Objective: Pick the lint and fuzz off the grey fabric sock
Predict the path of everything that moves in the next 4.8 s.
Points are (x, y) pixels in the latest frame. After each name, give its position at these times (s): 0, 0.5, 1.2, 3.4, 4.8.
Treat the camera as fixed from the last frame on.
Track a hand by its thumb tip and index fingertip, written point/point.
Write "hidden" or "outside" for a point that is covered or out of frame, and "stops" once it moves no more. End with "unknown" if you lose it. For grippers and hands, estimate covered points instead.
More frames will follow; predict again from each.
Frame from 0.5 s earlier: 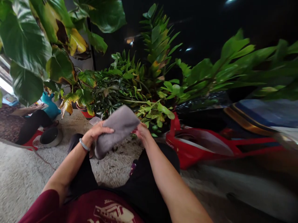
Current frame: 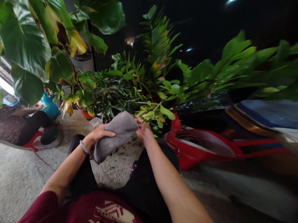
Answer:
grey fabric sock: (115, 136) (111, 142) (95, 128) (102, 147) (123, 116)
left hand: (115, 135)/(115, 131) (115, 138)/(115, 135) (93, 127)/(95, 124) (102, 139)/(103, 137) (118, 118)/(119, 114)
right hand: (136, 119)/(137, 121) (130, 120)/(129, 124) (119, 113)/(119, 117) (121, 122)/(123, 123) (128, 117)/(130, 119)

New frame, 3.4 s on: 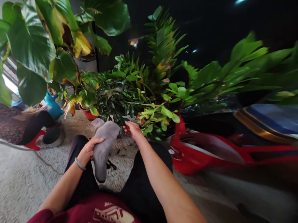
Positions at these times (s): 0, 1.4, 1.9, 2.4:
grey fabric sock: (104, 147) (126, 117) (120, 131) (113, 144)
left hand: (104, 140)/(105, 137) (121, 119)/(123, 114) (118, 133)/(119, 129) (116, 142)/(116, 140)
right hand: (124, 122)/(125, 124) (131, 118)/(133, 120) stops

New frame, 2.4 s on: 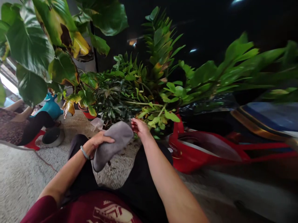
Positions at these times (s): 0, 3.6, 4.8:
grey fabric sock: (112, 143) (106, 121) (118, 123)
left hand: (115, 142)/(115, 139) (104, 122)/(105, 118) (118, 123)/(119, 120)
right hand: (131, 118)/(133, 120) (122, 118)/(126, 120) (130, 117)/(131, 119)

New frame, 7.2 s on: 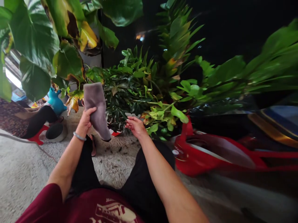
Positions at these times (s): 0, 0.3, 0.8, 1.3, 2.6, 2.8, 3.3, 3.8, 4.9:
grey fabric sock: (103, 135) (105, 143) (111, 139) (112, 122) (125, 121) (121, 135) (120, 139) (118, 130) (125, 123)
right hand: (125, 120)/(128, 118) (125, 122)/(128, 120) (127, 121)/(131, 120) (127, 121)/(131, 120) (134, 118)/(137, 120) (135, 118)/(139, 121) (134, 121)/(138, 124) (133, 120)/(133, 121) (135, 123)/(136, 124)

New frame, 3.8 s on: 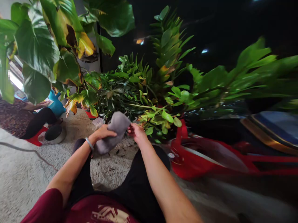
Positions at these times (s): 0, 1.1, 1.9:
grey fabric sock: (114, 132) (120, 125) (110, 158)
left hand: (117, 134)/(116, 131) (122, 127)/(121, 124) (112, 145)/(112, 144)

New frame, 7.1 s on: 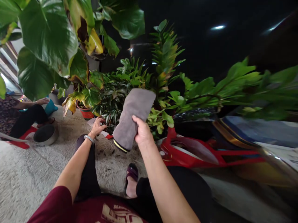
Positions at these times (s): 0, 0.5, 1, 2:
grey fabric sock: (132, 119) (145, 105) (139, 115) (120, 157)
right hand: (131, 117)/(132, 117) (140, 108)/(141, 108) (137, 118)/(139, 117) (123, 136)/(122, 138)

